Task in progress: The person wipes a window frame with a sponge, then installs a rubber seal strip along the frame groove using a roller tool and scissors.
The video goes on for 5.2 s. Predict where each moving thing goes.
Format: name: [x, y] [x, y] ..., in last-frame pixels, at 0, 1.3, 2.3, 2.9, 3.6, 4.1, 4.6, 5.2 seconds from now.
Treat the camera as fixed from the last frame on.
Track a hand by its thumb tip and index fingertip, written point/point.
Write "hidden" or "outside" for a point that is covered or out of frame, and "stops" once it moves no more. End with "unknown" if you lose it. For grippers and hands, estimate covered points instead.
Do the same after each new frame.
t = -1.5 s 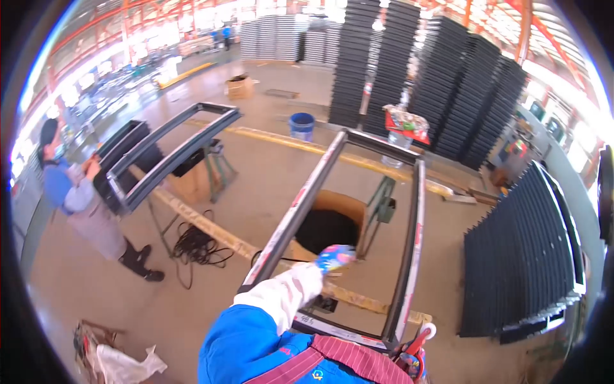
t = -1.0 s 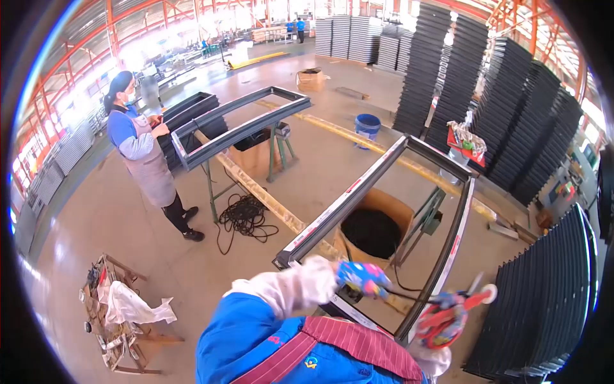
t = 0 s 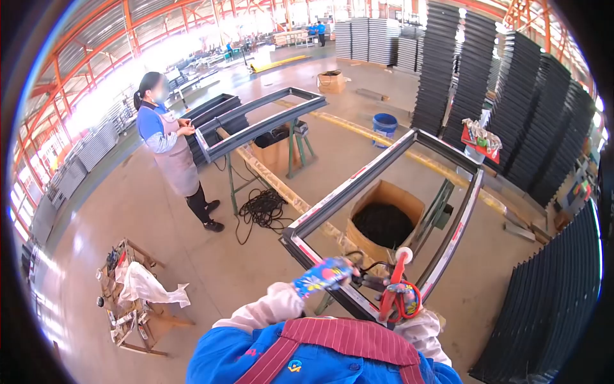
red-handled scissors: [401, 296] [339, 379] outside outside outside [351, 360] outside outside
red roller tool with white wheel: [397, 275] [364, 377] outside outside outside [356, 341] [315, 297] [314, 278]
black rubber seal strip: [372, 272] [269, 297] [387, 366] [382, 362] [346, 352] [332, 327] [371, 348] [415, 357]
left hand: [350, 270]/[354, 274] [231, 246]/[235, 244] [318, 278]/[317, 276] [312, 271]/[315, 271] [320, 293]/[321, 298] [330, 376]/[346, 345] [297, 305]/[311, 292] [309, 282]/[310, 278]
right hand: [403, 287]/[389, 285] [343, 377]/[354, 368] outside outside outside/[409, 375] [346, 345]/[352, 341] [445, 378]/[450, 366] outside

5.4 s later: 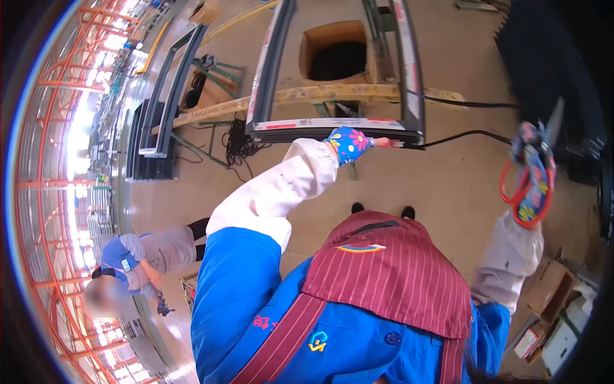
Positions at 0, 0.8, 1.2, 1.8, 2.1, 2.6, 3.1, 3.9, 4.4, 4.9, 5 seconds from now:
red-handled scissors: [534, 173] [547, 191] [562, 193] [560, 174] [554, 175] [522, 161] [518, 156] [518, 151] [556, 165] [529, 179] [520, 163]
red roller tool with white wheel: [380, 142] [357, 148] [318, 143] [416, 145] [282, 148] [309, 156] [305, 147] [290, 158] [402, 77] outside [514, 34]
black rubber seal strip: [465, 133] [493, 171] [482, 158] [491, 135] [484, 145] [459, 143] [452, 135] [453, 131] [487, 115] [509, 127] [499, 104]
left hand: [368, 149]/[376, 145] [340, 168]/[342, 152] [301, 154]/[319, 138] [407, 151]/[398, 150] [289, 150]/[287, 142] [328, 153]/[327, 158] [323, 140]/[324, 145] [314, 149]/[315, 151] [388, 88]/[393, 86] outside [511, 44]/[509, 49]
right hand: [530, 149]/[528, 136] [539, 174]/[537, 162] [566, 175]/[563, 167] [563, 152]/[559, 140] [555, 152]/[551, 140] [519, 143]/[516, 132] [511, 138]/[507, 126] [514, 136]/[509, 127] [559, 157]/[553, 148] [542, 161]/[542, 156] [537, 146]/[535, 140]

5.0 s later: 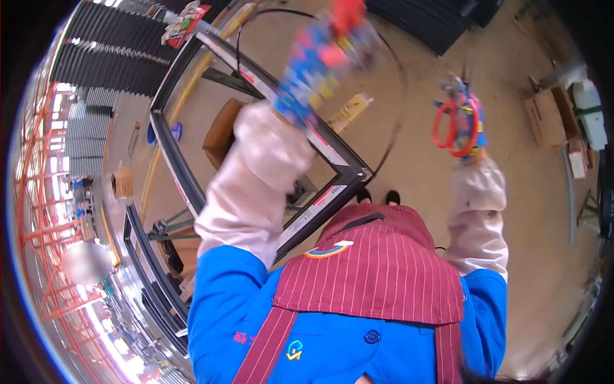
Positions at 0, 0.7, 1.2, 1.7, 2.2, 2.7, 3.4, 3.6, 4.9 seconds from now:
red-handled scissors: [457, 117] [394, 156] [359, 199] [364, 193] [365, 193] [363, 192] [355, 163] [356, 162] [385, 164]
red roller tool with white wheel: [345, 17] [423, 145] [388, 156] [397, 161] [396, 160] [395, 160] [395, 157] [394, 158] [438, 180]
black rubber seal strip: [399, 120] [311, 79] [397, 80] [324, 101] [341, 100] [378, 89] [329, 93] [353, 106] [412, 126]
left hand: [354, 37]/[356, 39] [394, 179]/[406, 141] [364, 201]/[358, 204] [359, 197]/[356, 191] [359, 198]/[357, 188] [357, 194]/[354, 187] [346, 157]/[351, 155] [348, 156]/[356, 155] [380, 162]/[393, 154]
right hand: [458, 86]/[450, 78] [409, 141]/[399, 141] [379, 166]/[380, 166] [384, 165]/[382, 156] [384, 164]/[380, 158] [384, 164]/[379, 158] [383, 167]/[383, 154] [381, 168]/[383, 155] [444, 164]/[436, 158]

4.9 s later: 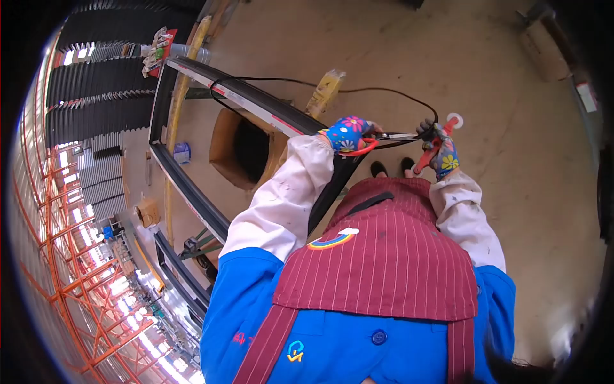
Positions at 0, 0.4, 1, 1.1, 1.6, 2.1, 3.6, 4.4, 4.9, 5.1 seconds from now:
red-handled scissors: [369, 141] [308, 93] [264, 170] [253, 176] outside [279, 14] [216, 58] [197, 52] [154, 12] [169, 4]
red roller tool with white wheel: [436, 144] [487, 97] [306, 21] [315, 5] outside [277, 18] [217, 62] [197, 56] [144, 9] outside
black rubber seal strip: [393, 91] [427, 122] [247, 50] [246, 52] [249, 32] [358, 45] [307, 73] [274, 82] [233, 66] [245, 56]
left hand: [363, 140]/[376, 129] [323, 96]/[316, 79] [246, 172]/[244, 162] [237, 173]/[234, 170] outside [367, 153]/[363, 157] [350, 161]/[353, 155] [355, 153]/[358, 154] [348, 150]/[349, 146] [348, 153]/[346, 150]
right hand: [439, 125]/[430, 120] [488, 78]/[479, 72] [317, 26]/[305, 36] [320, 16]/[308, 21] outside/[280, 3] [263, 15]/[269, 18] [204, 57]/[214, 60] [182, 61]/[190, 70] [149, 18]/[139, 20] [168, 10]/[158, 15]

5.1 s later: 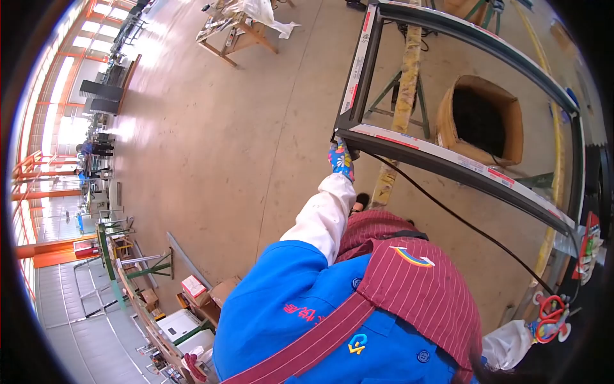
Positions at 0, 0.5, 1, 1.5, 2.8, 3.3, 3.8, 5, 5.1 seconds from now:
red-handled scissors: [553, 317] [534, 277] [528, 210] [582, 259] hidden hidden [581, 248] [578, 239] [581, 241]
red roller tool with white wheel: [556, 328] [544, 278] [399, 184] [372, 149] [564, 233] [578, 244] [586, 239] [578, 228] [581, 237]
black rubber seal strip: [460, 219] [448, 203] [409, 177] [482, 190] hidden hidden [581, 222] [576, 207] [581, 210]
left hand: [341, 138]/[348, 141] [366, 149]/[367, 156] [370, 200]/[381, 175] [354, 147]/[374, 149] [561, 234]/[561, 232] [579, 246]/[578, 240] [580, 251]/[585, 241] [548, 209]/[543, 216] [562, 208]/[561, 209]
right hand: [556, 307]/[567, 302] [563, 274]/[554, 261] [556, 221]/[553, 202] unknown

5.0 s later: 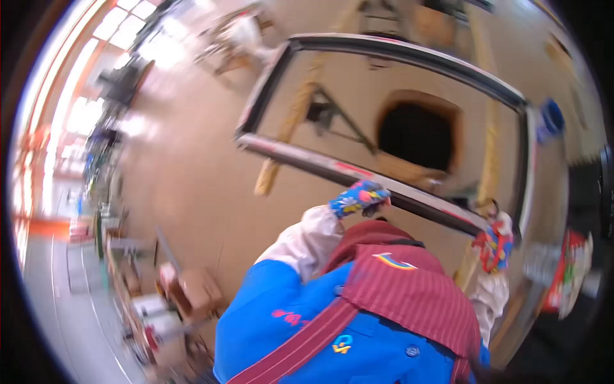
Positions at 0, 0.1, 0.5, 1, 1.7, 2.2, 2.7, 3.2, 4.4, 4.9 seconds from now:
red-handled scissors: [494, 246] [496, 249] [522, 313] [557, 284] [559, 261] [524, 252] [520, 261] [518, 262] [531, 242] [534, 241]
red roller tool with white wheel: [492, 231] [496, 243] [526, 297] [560, 274] [541, 272] [523, 254] [519, 267] [520, 267] [527, 263] [527, 261]
black rubber seal strip: [485, 202] [492, 205] [515, 245] [586, 242] [571, 190] [543, 215] [540, 217] [541, 225] [547, 231] [543, 225]
left hand: [388, 193]/[386, 203] [408, 190]/[412, 193] [474, 211]/[475, 203] unknown
right hand: [490, 228]/[486, 222] [491, 232]/[488, 223] [533, 297]/[533, 296] [565, 275]/[562, 269] [540, 273]/[540, 262] [518, 252]/[515, 251] [519, 261]/[520, 256] stops

